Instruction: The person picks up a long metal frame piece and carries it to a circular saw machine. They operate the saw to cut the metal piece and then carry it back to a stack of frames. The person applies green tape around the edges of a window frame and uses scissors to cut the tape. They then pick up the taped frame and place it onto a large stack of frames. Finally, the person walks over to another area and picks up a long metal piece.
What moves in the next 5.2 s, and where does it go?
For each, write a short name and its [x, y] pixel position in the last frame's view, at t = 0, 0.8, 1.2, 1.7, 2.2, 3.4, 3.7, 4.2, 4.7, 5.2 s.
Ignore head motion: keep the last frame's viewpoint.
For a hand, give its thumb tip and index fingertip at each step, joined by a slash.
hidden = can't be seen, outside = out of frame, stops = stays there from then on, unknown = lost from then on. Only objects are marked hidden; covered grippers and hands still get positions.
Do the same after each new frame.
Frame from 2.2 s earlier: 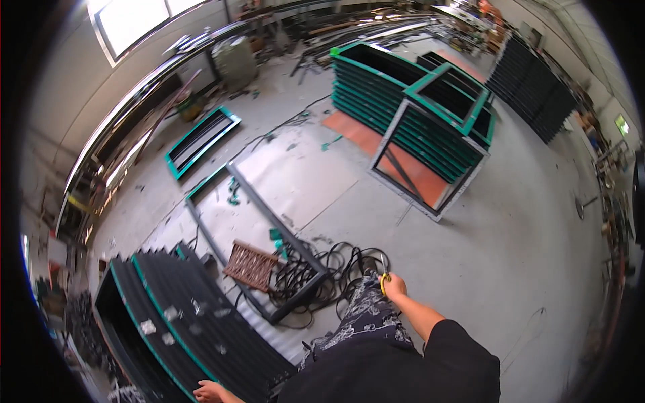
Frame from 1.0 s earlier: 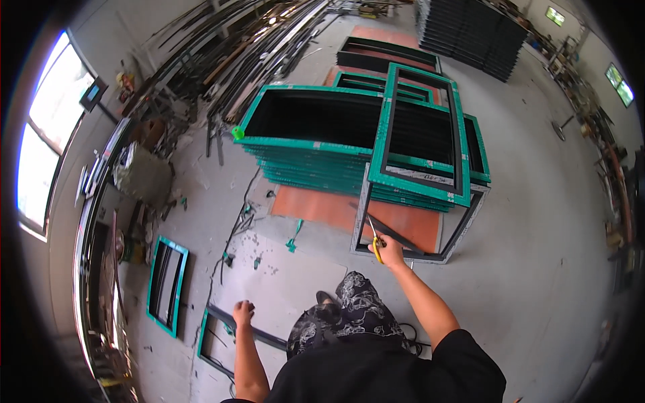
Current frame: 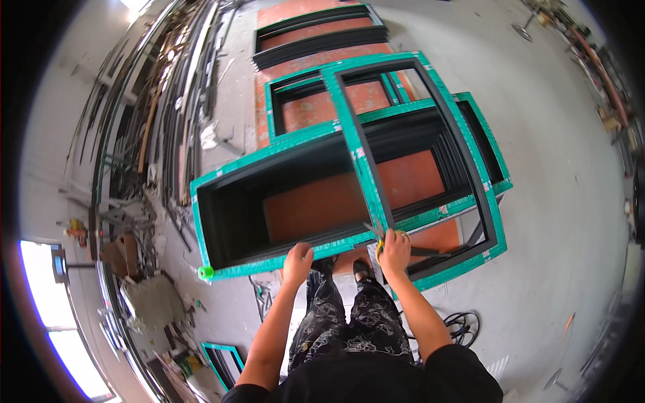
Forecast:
yellow-handled scissors: [379, 238] [397, 271] [392, 259] [391, 261] [409, 245] [396, 256] [417, 254] [436, 223] stops
black window frame with green film: [415, 166] [427, 175] [434, 188] [432, 189] [432, 188] [436, 194] stops
left hand: [311, 250]/[308, 247] [389, 222]/[392, 218] [398, 221]/[408, 214] [397, 220]/[407, 213] [398, 221]/[407, 214] [400, 227]/[407, 219] [402, 229]/[409, 219] [403, 227]/[412, 222] [401, 230]/[401, 226] [402, 222]/[398, 220]
right hand: [385, 240]/[390, 234] [395, 267]/[391, 263] [398, 259]/[385, 253] [396, 260]/[382, 253] [414, 243]/[400, 238] [402, 254]/[388, 248] [416, 249]/[411, 246] [429, 226]/[444, 225] stops

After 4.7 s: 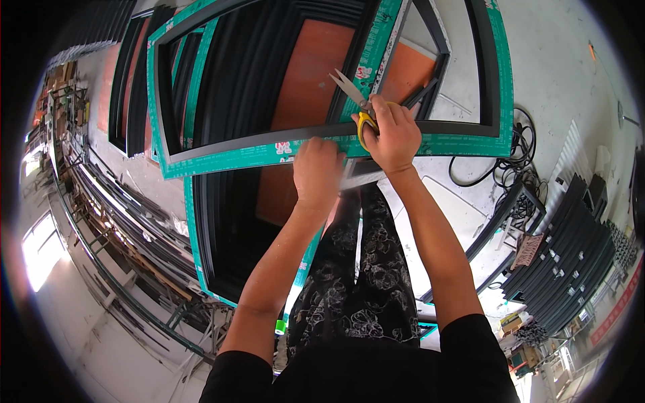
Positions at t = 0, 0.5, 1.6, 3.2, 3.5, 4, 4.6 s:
yellow-handled scissors: [362, 107] [363, 108] [370, 106] [328, 233] [327, 234] [294, 292] [284, 315]
green tape roll: [280, 326] [280, 326] [280, 326] [280, 326] [280, 326] [280, 326] [273, 355]
black window frame with green film: [331, 65] [331, 65] [333, 67] [285, 66] stops
left hand: [340, 157]/[333, 154] [328, 150]/[323, 152] [224, 154]/[230, 158] [291, 279]/[297, 278] [334, 291]/[337, 289] [290, 315]/[276, 322] [281, 351]/[277, 346]
right hand: [362, 117]/[376, 98] [361, 118]/[375, 97] [368, 116]/[380, 97] [336, 241]/[328, 224] [336, 240]/[324, 226] [304, 297]/[290, 289] [289, 316]/[283, 313]

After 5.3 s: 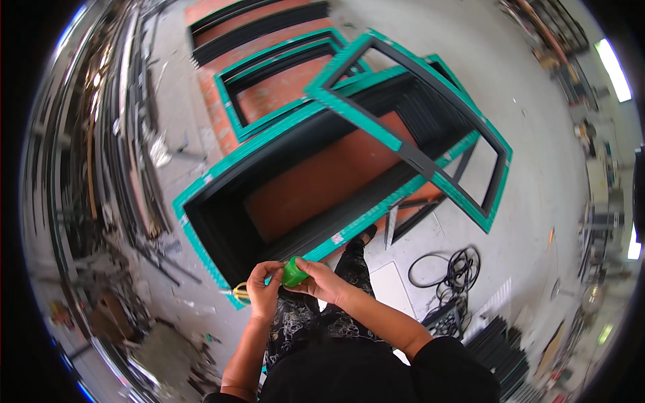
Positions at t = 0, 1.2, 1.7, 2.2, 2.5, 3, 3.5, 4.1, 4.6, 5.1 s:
green tape roll: [294, 272] [411, 192] [400, 202] [365, 202] [366, 184] [367, 159] [367, 158] [377, 175] [374, 185] [376, 146]
left hand: [279, 270]/[280, 266] [398, 147]/[393, 145] [380, 157]/[376, 154] [356, 146]/[355, 146] [355, 157]/[353, 157] [362, 169]/[363, 156] [361, 172]/[356, 160] [372, 198]/[372, 178] [378, 178]/[373, 170] [374, 160]/[369, 149]
right hand: [301, 257]/[288, 266] [412, 196]/[404, 193] [403, 203]/[395, 202] [366, 207]/[358, 204] [367, 193]/[362, 186] [370, 167]/[363, 164] [376, 172]/[379, 161] [384, 198]/[378, 196] [364, 202]/[359, 195] [374, 178]/[366, 175]

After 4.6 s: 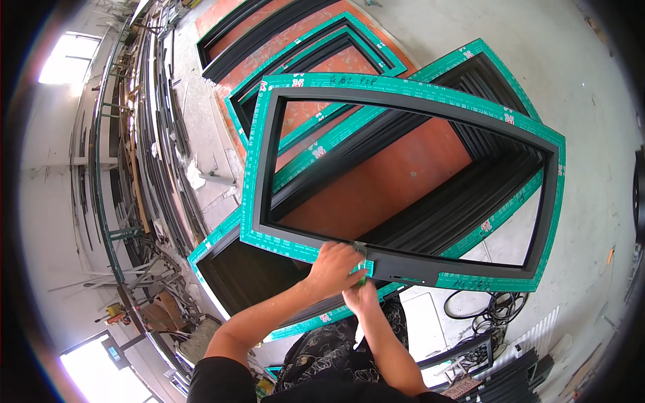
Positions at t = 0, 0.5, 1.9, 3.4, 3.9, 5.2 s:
green tape roll: [361, 278] [372, 221] [360, 305] [397, 279] [427, 255] [456, 78]
left hand: [363, 275]/[360, 260] [372, 234]/[371, 213] [352, 291]/[358, 289] [385, 276]/[394, 263] [405, 248]/[415, 242] [465, 91]/[446, 69]
right hand: [367, 271]/[359, 266] [384, 240]/[374, 237] [354, 294]/[357, 298] [400, 294]/[397, 257] [442, 253]/[419, 238] [463, 109]/[451, 110]

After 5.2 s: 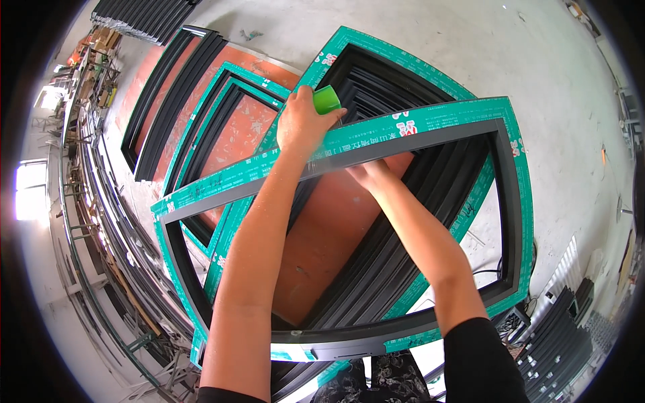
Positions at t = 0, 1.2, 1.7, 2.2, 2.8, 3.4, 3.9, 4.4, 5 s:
green tape roll: [326, 101] [351, 211] [333, 118] [299, 108] [340, 219] [321, 336] [412, 390] outside [235, 400]
black window frame with green film: [348, 240] [348, 240] [348, 240] [348, 240] [348, 240] [351, 230] [331, 228] stops
left hand: [343, 112]/[310, 96] [346, 218]/[336, 183] [336, 117]/[322, 88] [285, 81]/[292, 91] [328, 173]/[327, 169] [333, 167]/[327, 119] [334, 288]/[333, 265] outside/[310, 398] [249, 386]/[242, 389]
right hand: [357, 130]/[345, 138] [357, 188]/[335, 188] [345, 104]/[330, 109] [340, 135]/[329, 143] [341, 162]/[319, 170] [290, 281]/[305, 259] [399, 367]/[401, 355] outside/[318, 396] outside

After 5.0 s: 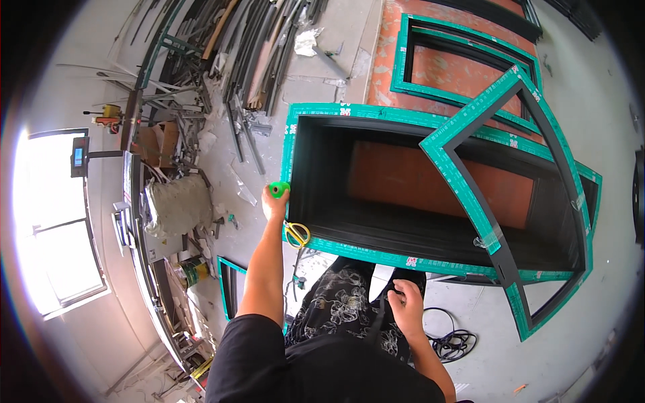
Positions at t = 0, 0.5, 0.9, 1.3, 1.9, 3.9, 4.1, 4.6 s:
green tape roll: [278, 189] [291, 194] [292, 209] [292, 209] hidden hidden hidden hidden
black window frame with green film: [514, 196] [514, 196] [520, 205] [475, 223] [460, 328] outside outside outside
left hand: [286, 191]/[270, 185] [297, 186]/[278, 176] [431, 211]/[439, 223] [411, 180]/[429, 181] [536, 346]/[535, 357] outside outside outside
right hand: [390, 293]/[395, 282] [490, 283]/[512, 271] [501, 287]/[510, 280] [446, 326]/[466, 315] outside outside outside outside

